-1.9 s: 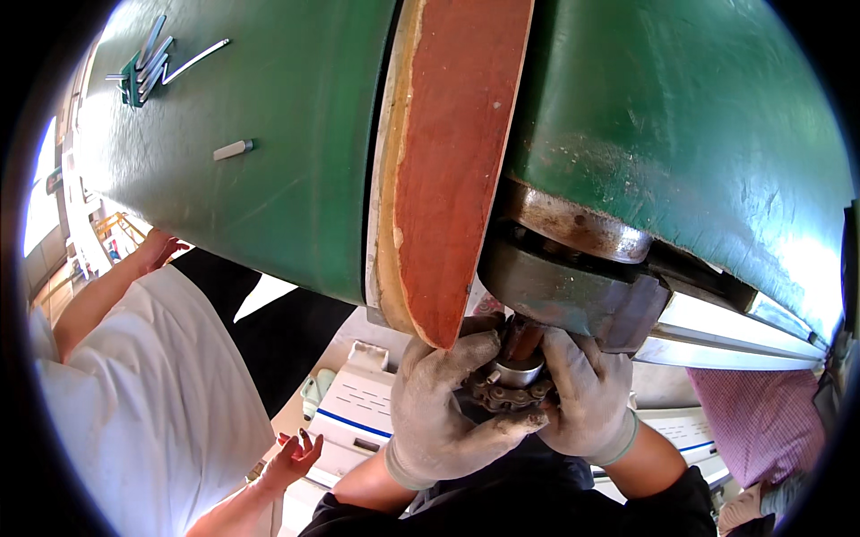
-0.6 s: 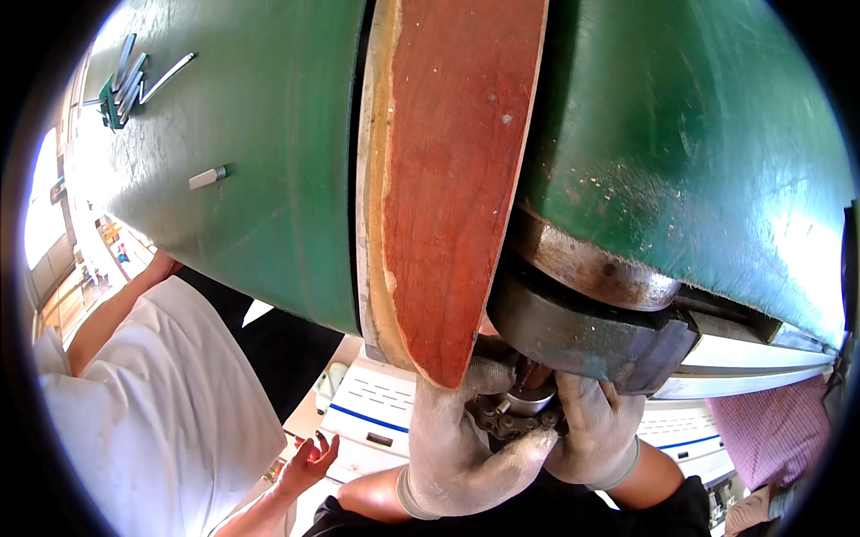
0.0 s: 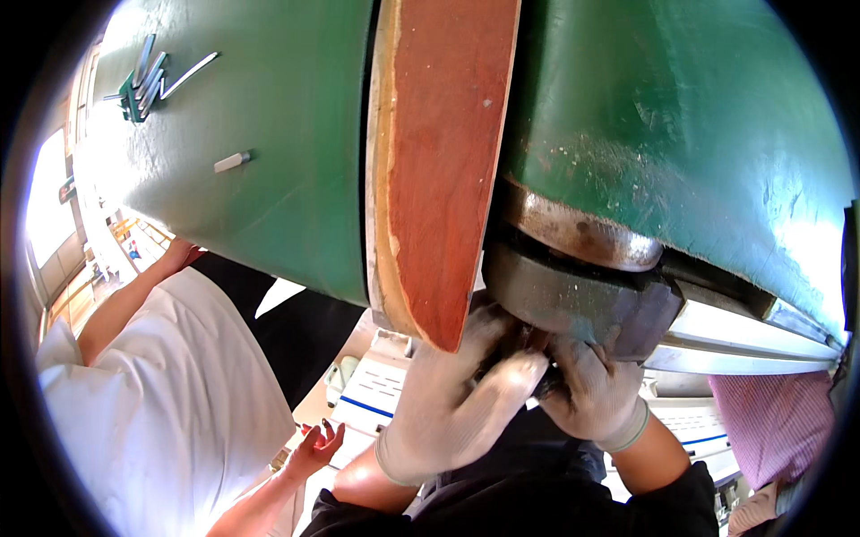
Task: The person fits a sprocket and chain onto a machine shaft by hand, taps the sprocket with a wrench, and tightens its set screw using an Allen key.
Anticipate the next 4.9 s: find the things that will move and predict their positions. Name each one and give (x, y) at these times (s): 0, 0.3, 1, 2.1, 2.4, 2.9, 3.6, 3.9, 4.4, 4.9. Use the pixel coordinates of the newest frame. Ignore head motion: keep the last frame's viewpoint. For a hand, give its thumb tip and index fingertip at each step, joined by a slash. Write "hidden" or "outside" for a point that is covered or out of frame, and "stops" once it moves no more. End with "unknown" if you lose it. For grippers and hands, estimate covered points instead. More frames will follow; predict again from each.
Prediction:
steel sprocket: (540, 376) (550, 367) (522, 374) (521, 385) (531, 388) (543, 381) (529, 375) (526, 374) (527, 360) (518, 360)
black roller chain: (548, 385) (566, 375) (520, 394) (515, 408) (525, 410) (538, 401) (523, 397) (520, 395) (522, 383) (510, 384)
left hand: (526, 369)/(525, 323) (546, 354)/(563, 332) (527, 438)/(520, 322) (537, 428)/(506, 325) (521, 410)/(520, 329) (522, 380)/(512, 257) (491, 351)/(481, 226) (514, 336)/(490, 237) (522, 327)/(525, 269) (526, 321)/(517, 254)
right hand: (532, 379)/(540, 314) (551, 375)/(563, 326) (534, 392)/(537, 326) (521, 394)/(542, 348) (513, 401)/(542, 359) (534, 392)/(578, 361) (528, 379)/(561, 357) (532, 369)/(546, 350) (538, 347)/(560, 322) (539, 350)/(552, 325)

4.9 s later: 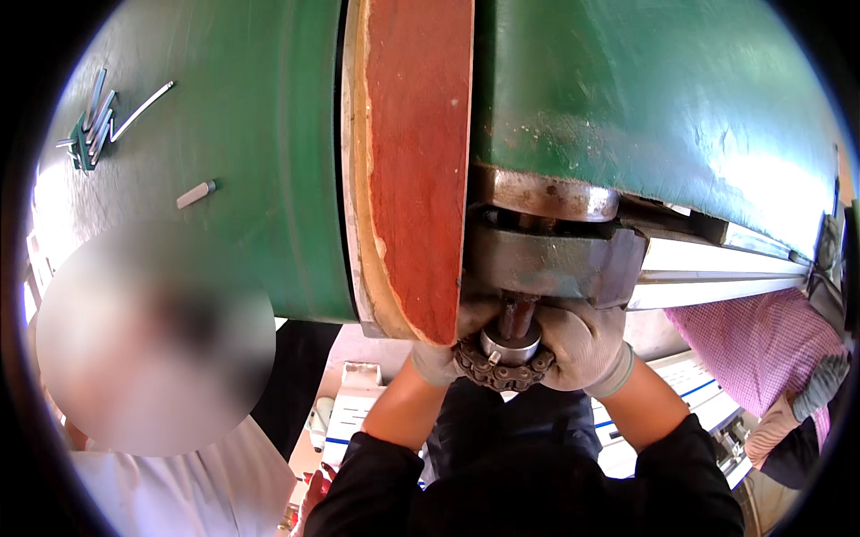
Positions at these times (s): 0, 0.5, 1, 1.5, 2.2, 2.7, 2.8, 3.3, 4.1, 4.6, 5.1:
steel sprocket: (507, 352) (522, 376) (544, 365) (519, 340) (418, 325) (404, 330) (398, 329) (398, 329) (394, 341) (322, 372) (315, 312)
black roller chain: (504, 376) (521, 392) (597, 359) (557, 344) (462, 332) (452, 336) (449, 338) (449, 338) (393, 362) (320, 391) (331, 331)
left hand: (503, 316)/(481, 257) (515, 306)/(401, 271) (364, 323)/(409, 276) (377, 306)/(403, 255) (330, 310)/(383, 259) (292, 293)/(357, 236) (298, 290)/(354, 243) (342, 291)/(334, 262) (416, 321)/(425, 278) (399, 371)/(407, 336) (397, 334)/(395, 307)
right hand: (522, 339)/(530, 313) (559, 394)/(549, 318) (627, 326)/(600, 296) (624, 283)/(597, 285) (606, 285)/(573, 283) (586, 282)/(548, 282) (577, 284)/(539, 285) (469, 356)/(470, 309) (496, 495)/(459, 345) (357, 377)/(361, 340) (451, 363)/(458, 308)

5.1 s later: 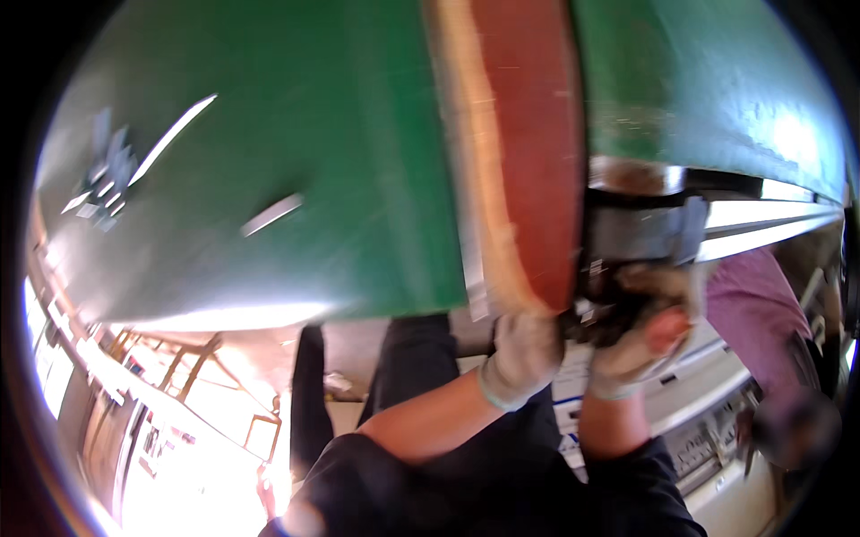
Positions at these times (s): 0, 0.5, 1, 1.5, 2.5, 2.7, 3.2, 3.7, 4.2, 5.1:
steel sprocket: (594, 320) (618, 250) (623, 230) (625, 219) (613, 243) stops
black roller chain: (598, 332) (631, 248) hidden hidden (625, 252) (644, 241) stops
large open-end wrench: hidden hidden hidden hidden hidden hidden hidden (756, 331) (700, 317) (542, 353)
left hand: (547, 314)/(546, 289) (438, 270)/(450, 275) (463, 315)/(466, 308) (218, 368)/(204, 354) (520, 163)/(553, 9) (535, 171)/(563, 11) (512, 126)/outside (466, 70)/outside (470, 50)/outside outside
right hand: (675, 331)/(642, 285) (679, 291)/(696, 267) (699, 260)/(682, 232) (687, 239)/(676, 202) (645, 255)/(624, 204) (632, 317)/(603, 275) (648, 299)/(621, 259) (660, 363)/(657, 344) (702, 317)/(688, 299) (491, 320)/(501, 282)

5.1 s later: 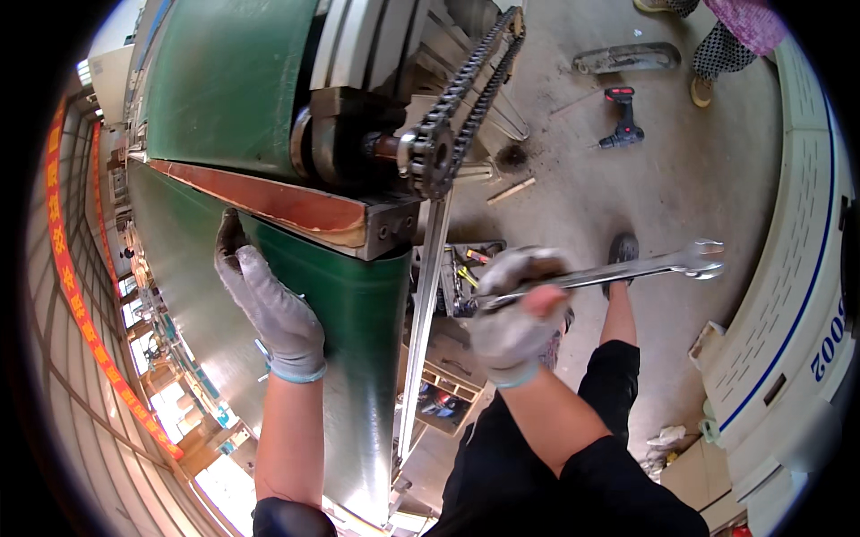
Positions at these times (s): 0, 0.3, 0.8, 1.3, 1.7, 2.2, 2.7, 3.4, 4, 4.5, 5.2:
large open-end wrench: (605, 275) (549, 242) (579, 231) (583, 207) (567, 202) (647, 202) (542, 195) (526, 148) (547, 147) (545, 151) (526, 215)
left hand: (239, 253)/(231, 215) (244, 257)/(235, 217) (243, 258)/(231, 219) (243, 257)/(237, 216) (237, 264)/(230, 219) (231, 268)/(228, 223) (539, 356)/(485, 272) (552, 223)/(526, 206) (539, 248)/(528, 233) (536, 245)/(518, 210) (520, 345)/(509, 306)
right hand: (552, 300)/(532, 260) (522, 271)/(506, 251) (684, 198)/(640, 212) (750, 253)/(688, 294) (723, 235)/(663, 273) (762, 257)/(723, 277) (610, 103)/(528, 121) outside/(410, 2) (776, 49)/outside (769, 56)/outside (539, 285)/(523, 285)

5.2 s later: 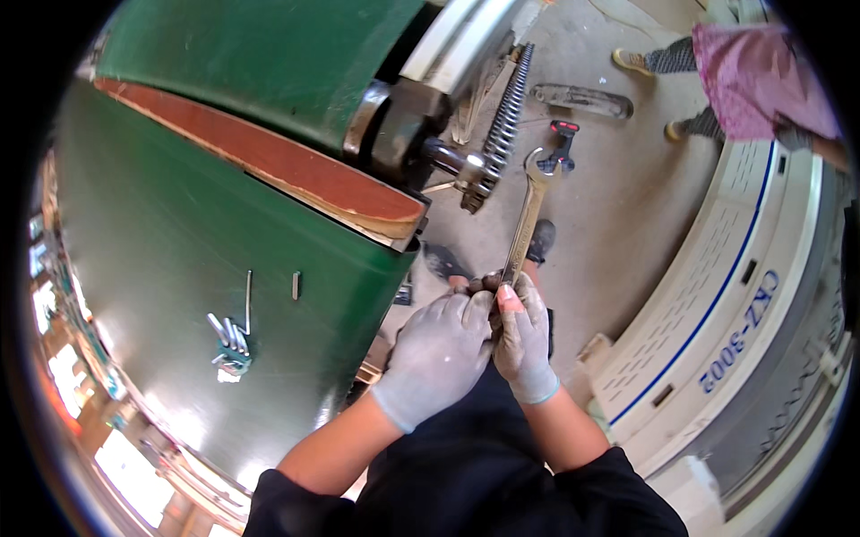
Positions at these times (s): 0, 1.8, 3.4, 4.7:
large open-end wrench: (524, 235) (547, 308) (438, 228) (470, 246)
left hand: (483, 331)/(480, 299) (366, 378)/(336, 296) (373, 375)/(345, 294) unknown
right hand: (506, 285)/(487, 283) (477, 311)/(475, 293) (421, 291)/(430, 277) (437, 289)/(448, 276)

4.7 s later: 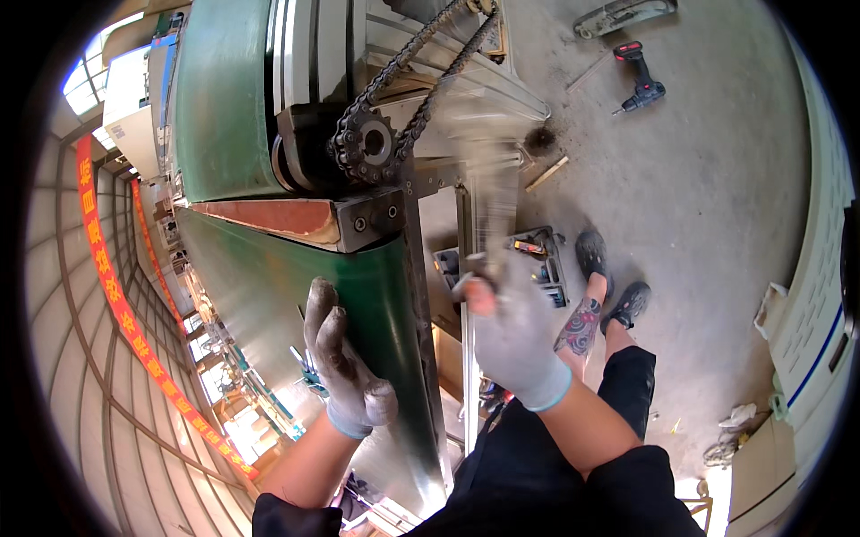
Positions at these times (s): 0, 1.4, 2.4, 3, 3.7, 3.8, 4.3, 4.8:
large open-end wrench: (490, 215) (597, 241) (615, 252) (621, 210) (521, 6) outside (564, 21) (513, 228)
right hand: (464, 280)/(477, 260) (462, 261)/(464, 240) (482, 271)/(479, 250) (598, 235)/(595, 232) (511, 33)/(503, 28) (502, 23)/(494, 17) (548, 51)/(550, 50) (504, 299)/(489, 285)

